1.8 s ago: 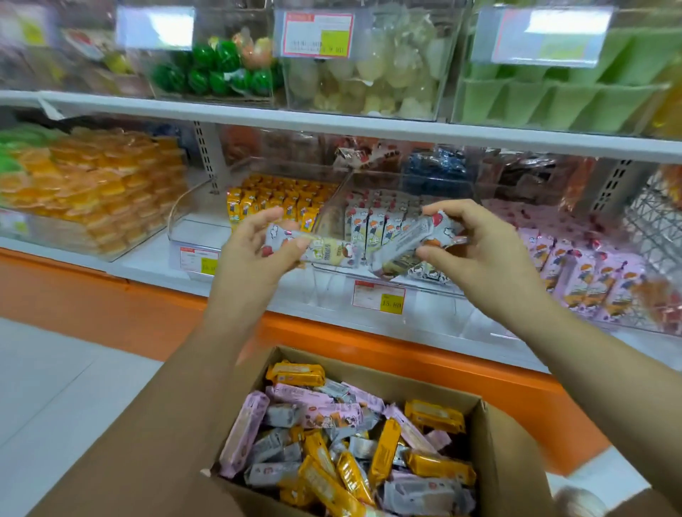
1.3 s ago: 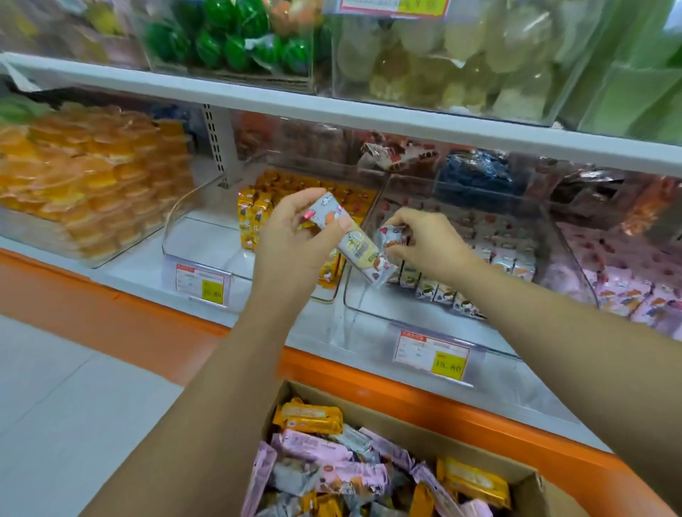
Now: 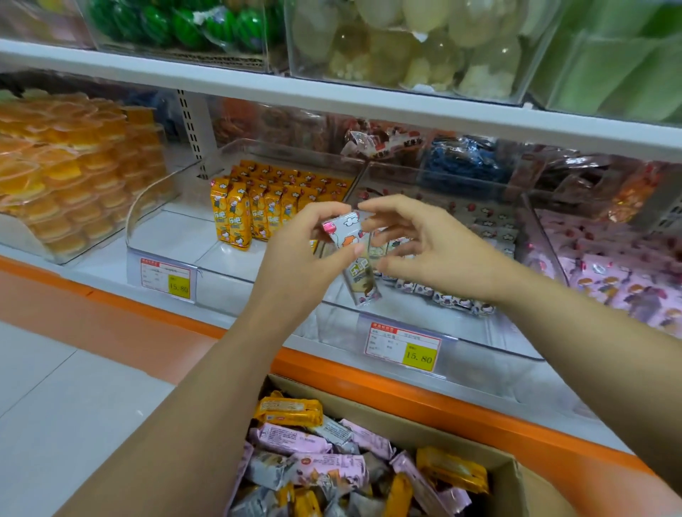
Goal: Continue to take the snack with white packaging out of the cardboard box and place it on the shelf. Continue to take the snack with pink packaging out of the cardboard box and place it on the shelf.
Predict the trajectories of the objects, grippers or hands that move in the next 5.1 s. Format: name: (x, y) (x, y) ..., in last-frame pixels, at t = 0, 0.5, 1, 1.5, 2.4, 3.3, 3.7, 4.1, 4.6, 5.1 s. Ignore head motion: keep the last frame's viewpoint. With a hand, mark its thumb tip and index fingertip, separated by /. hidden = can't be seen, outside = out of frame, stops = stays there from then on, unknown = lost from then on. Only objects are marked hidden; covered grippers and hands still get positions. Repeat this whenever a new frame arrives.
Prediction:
pink snack packet: (330, 469) (330, 469) (330, 469) (330, 469) (341, 469) (427, 516) (534, 461) (360, 308) (123, 211) (118, 227)
orange snack packet: (399, 496) (399, 496) (399, 496) (399, 496) outside (468, 452) (546, 424) (473, 279) (252, 202) (258, 223)
left hand: (365, 243)/(356, 205) (326, 250)/(328, 226) (325, 250)/(329, 223) (299, 338)/(318, 327) (329, 473)/(333, 441) (435, 492)/(423, 433) (569, 431)/(563, 401) (381, 271)/(375, 250) (114, 184)/(99, 178) (114, 203)/(106, 199)
right hand: (371, 261)/(353, 208) (355, 244)/(364, 217) (353, 251)/(354, 220) (388, 327)/(379, 315) (390, 505)/(394, 489) (487, 479)/(513, 473) (566, 461)/(573, 389) (469, 295)/(497, 251) (244, 197)/(246, 174) (258, 212)/(265, 183)

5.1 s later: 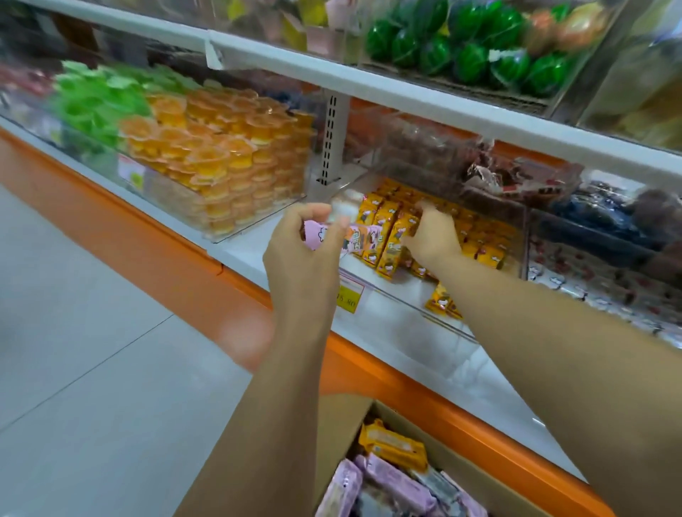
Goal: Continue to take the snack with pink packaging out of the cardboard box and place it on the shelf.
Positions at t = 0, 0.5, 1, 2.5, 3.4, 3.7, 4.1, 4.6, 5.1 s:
pink snack packet: (341, 237) (576, 280) outside outside outside outside outside stops
left hand: (342, 213)/(335, 208) (576, 248)/(565, 216) outside outside outside outside outside outside outside
right hand: (405, 235)/(416, 208) (526, 318)/(524, 250) outside outside outside outside outside outside outside

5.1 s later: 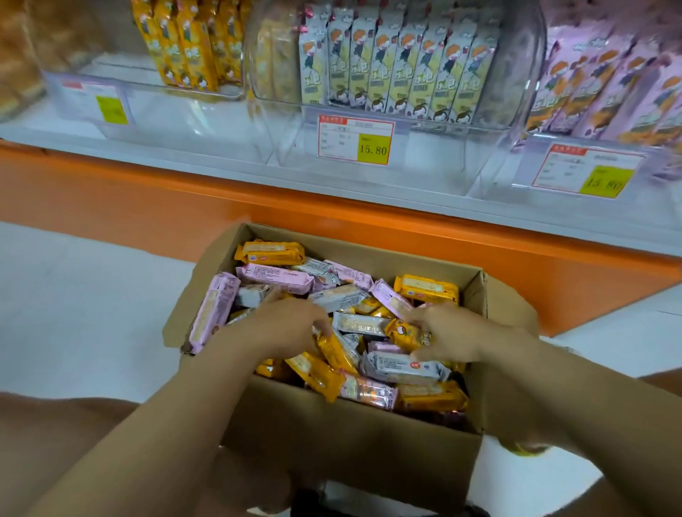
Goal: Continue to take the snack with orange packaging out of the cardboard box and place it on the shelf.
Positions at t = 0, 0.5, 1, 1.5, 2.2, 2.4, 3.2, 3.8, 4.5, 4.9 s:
orange snack packet: (313, 373) (341, 300) (379, 291) (401, 233) (340, 146) outside (208, 41) (212, 48) stops
orange snack packet: (406, 335) (406, 308) (413, 287) (451, 230) (381, 138) (252, 4) (233, 41) (235, 51) stops
left hand: (310, 331)/(335, 329) (349, 305)/(347, 293) (373, 272)/(378, 233) (371, 255)/(358, 237) (365, 166)/(377, 95) (236, 11)/outside (208, 37)/(206, 0) (184, 12)/outside (250, 245)/(262, 235) (257, 251)/(266, 232)
right hand: (407, 355)/(400, 310) (392, 318)/(396, 281) (386, 295)/(394, 230) (432, 229)/(464, 199) (370, 157)/(365, 84) outside (228, 24)/outside outside (332, 251)/(323, 247) (328, 279)/(315, 258)

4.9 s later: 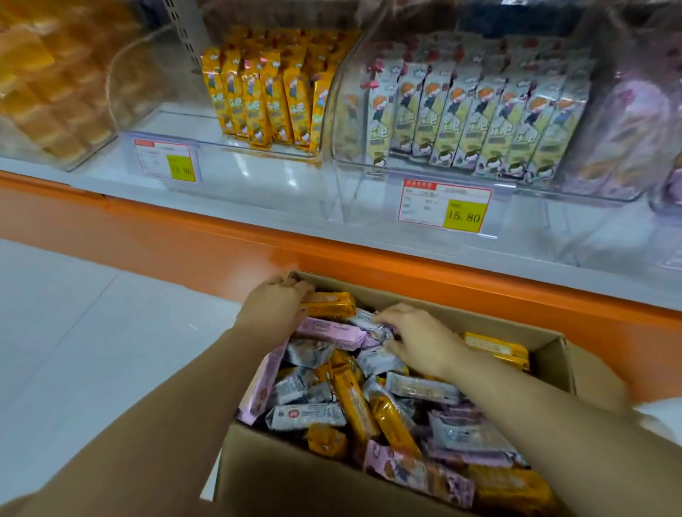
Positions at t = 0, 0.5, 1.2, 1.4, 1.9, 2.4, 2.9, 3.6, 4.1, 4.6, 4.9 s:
orange snack packet: (324, 305) (330, 298) (158, 30) (249, 82) (287, 43) (286, 43) (287, 52) (302, 99) (286, 80) hidden hidden
left hand: (307, 303)/(314, 280) (335, 265)/(334, 269) (162, 9)/outside (255, 63)/(245, 21) (295, 24)/outside (288, 80)/(290, 56) (282, 90)/(286, 57) (281, 90)/(288, 56) (276, 61)/(273, 21) (327, 229)/(341, 217) (351, 331)/(358, 314)
right hand: (383, 337)/(368, 311) (342, 318)/(335, 261) (311, 69)/(303, 50) (318, 59)/(313, 50) (274, 34)/outside (277, 27)/outside (279, 38)/outside (297, 82)/(312, 64) (293, 50)/(289, 24) (412, 242)/(399, 235) (492, 363)/(478, 327)

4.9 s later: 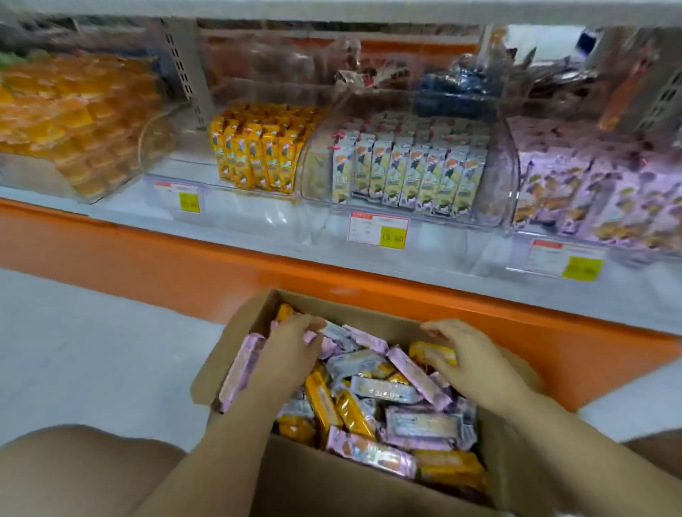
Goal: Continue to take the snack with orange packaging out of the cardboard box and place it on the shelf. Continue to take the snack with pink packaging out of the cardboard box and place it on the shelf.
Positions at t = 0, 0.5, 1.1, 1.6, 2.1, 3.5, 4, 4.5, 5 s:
pink snack packet: (320, 343) (305, 340) (309, 340) (313, 342) (317, 298) (503, 195) (511, 187) stops
pink snack packet: (418, 377) (408, 366) (406, 362) (403, 345) (405, 311) (568, 200) (554, 196) stops
left hand: (316, 330)/(324, 319) (316, 351)/(319, 323) (321, 356)/(321, 333) (319, 345)/(319, 332) (336, 310)/(337, 290) (528, 175)/(540, 156) (543, 172)/(552, 157) (537, 167)/(546, 152) (395, 298)/(410, 293)
right hand: (426, 353)/(416, 326) (407, 374)/(415, 342) (410, 362)/(407, 331) (409, 341)/(384, 329) (410, 321)/(390, 294) (576, 191)/(581, 158) (571, 177)/(579, 143) (589, 192)/(600, 168) (473, 320)/(461, 315)

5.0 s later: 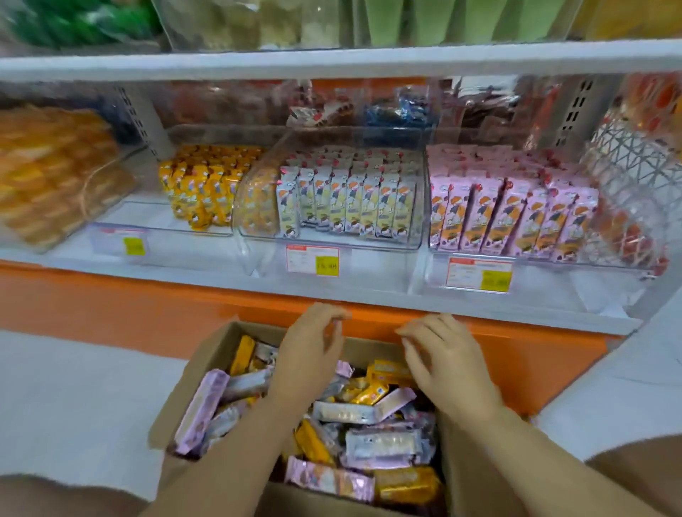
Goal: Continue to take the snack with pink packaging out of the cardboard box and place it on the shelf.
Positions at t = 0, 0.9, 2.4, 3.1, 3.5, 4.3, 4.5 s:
pink snack packet: (200, 410) (211, 390) (551, 200) (566, 195) (538, 197) (530, 206) (516, 201)
left hand: (337, 322)/(351, 316) (210, 401)/(199, 377) (550, 193)/(552, 163) (511, 200)/(526, 170) (494, 204)/(509, 181) (492, 187)/(504, 157) (473, 208)/(485, 196)
right hand: (406, 338)/(398, 334) (315, 395)/(306, 382) (551, 208)/(565, 169) (564, 195)/(556, 169) (543, 190)/(537, 175) (533, 194)/(527, 161) (519, 230)/(509, 212)

